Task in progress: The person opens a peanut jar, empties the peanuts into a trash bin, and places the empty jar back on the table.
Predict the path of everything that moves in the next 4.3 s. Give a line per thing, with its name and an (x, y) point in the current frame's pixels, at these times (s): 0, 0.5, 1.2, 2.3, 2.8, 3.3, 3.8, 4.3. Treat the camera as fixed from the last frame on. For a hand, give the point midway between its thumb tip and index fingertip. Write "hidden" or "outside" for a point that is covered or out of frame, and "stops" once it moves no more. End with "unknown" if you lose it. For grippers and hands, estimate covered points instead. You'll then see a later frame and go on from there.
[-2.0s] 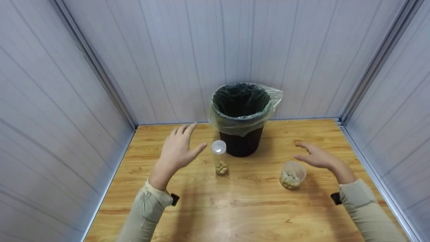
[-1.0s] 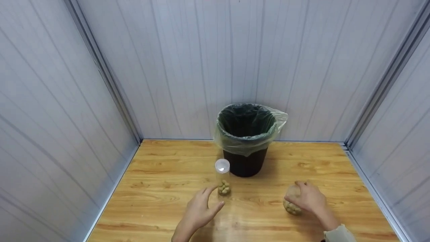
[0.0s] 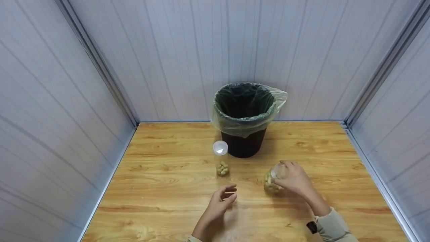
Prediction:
wide clear plastic jar: (275, 179) (262, 176) (256, 182) (250, 185) (253, 185) (254, 187) stops
wide translucent jar lid: (280, 172) (271, 171) (267, 176) (261, 179) (263, 180) (265, 182) (265, 182) (264, 185)
bunch of peanuts in shells: (271, 184) (257, 179) (253, 186) (246, 186) (248, 189) (250, 190) stops
left hand: (233, 188) (236, 184) (240, 179) (240, 182) (241, 182) (242, 185) stops
right hand: (274, 169) (265, 168) (263, 173) (256, 170) (259, 173) (262, 171) (261, 178) (263, 176)

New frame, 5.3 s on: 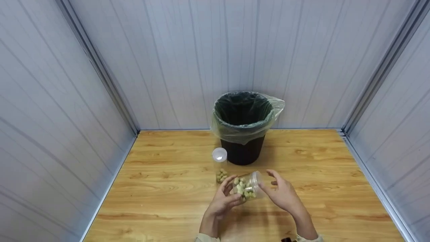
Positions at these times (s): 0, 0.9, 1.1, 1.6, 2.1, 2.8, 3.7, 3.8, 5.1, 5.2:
wide clear plastic jar: (247, 186) (250, 188) (249, 189) (249, 189) (248, 189) (248, 191) (251, 196) stops
wide translucent jar lid: (257, 183) (259, 184) (260, 185) (258, 185) (258, 185) (270, 184) (293, 161) (294, 162) (290, 170) (290, 170)
bunch of peanuts in shells: (243, 189) (245, 190) (244, 191) (243, 192) (244, 192) (243, 194) (247, 198) stops
left hand: (237, 184) (238, 185) (238, 186) (237, 187) (237, 187) (235, 189) (239, 194) stops
right hand: (259, 175) (260, 173) (256, 178) (257, 175) (254, 181) (264, 181) (289, 161) (288, 161) (286, 148) (284, 140)

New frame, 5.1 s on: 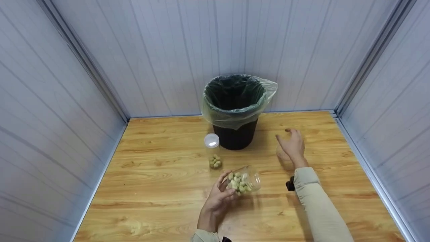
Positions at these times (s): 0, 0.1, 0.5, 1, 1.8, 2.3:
wide clear plastic jar: (244, 182) (244, 181) (244, 181) (243, 181) (213, 119) (214, 101)
bunch of peanuts in shells: (239, 184) (240, 183) (240, 184) (239, 183) (209, 124) (210, 106)
left hand: (232, 180) (231, 179) (232, 180) (230, 178) (197, 120) (201, 101)
right hand: (278, 131) (276, 123) (256, 108) (249, 108) stops

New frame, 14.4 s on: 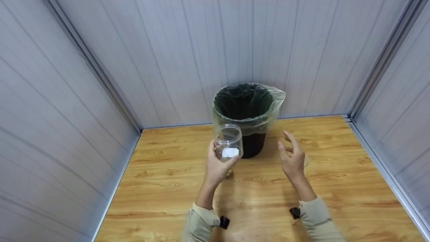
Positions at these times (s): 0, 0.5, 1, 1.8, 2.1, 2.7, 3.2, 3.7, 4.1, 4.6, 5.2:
wide clear plastic jar: (228, 143) (239, 150) (251, 155) (247, 159) (246, 160) (243, 164) stops
tall narrow lidded jar of peanuts: (228, 171) (228, 171) (228, 171) (228, 171) (228, 171) (228, 171) (222, 159) (220, 161) (224, 170) (240, 175) (241, 181)
left hand: (227, 144) (244, 159) (252, 162) (250, 168) (246, 170) (237, 192) (234, 198) (234, 198) (231, 197) (225, 190) (220, 182)
right hand: (280, 135) (283, 148) (281, 155) (278, 164) (274, 169) (257, 180) (220, 151) (215, 150) (222, 158) (245, 166) (255, 169)

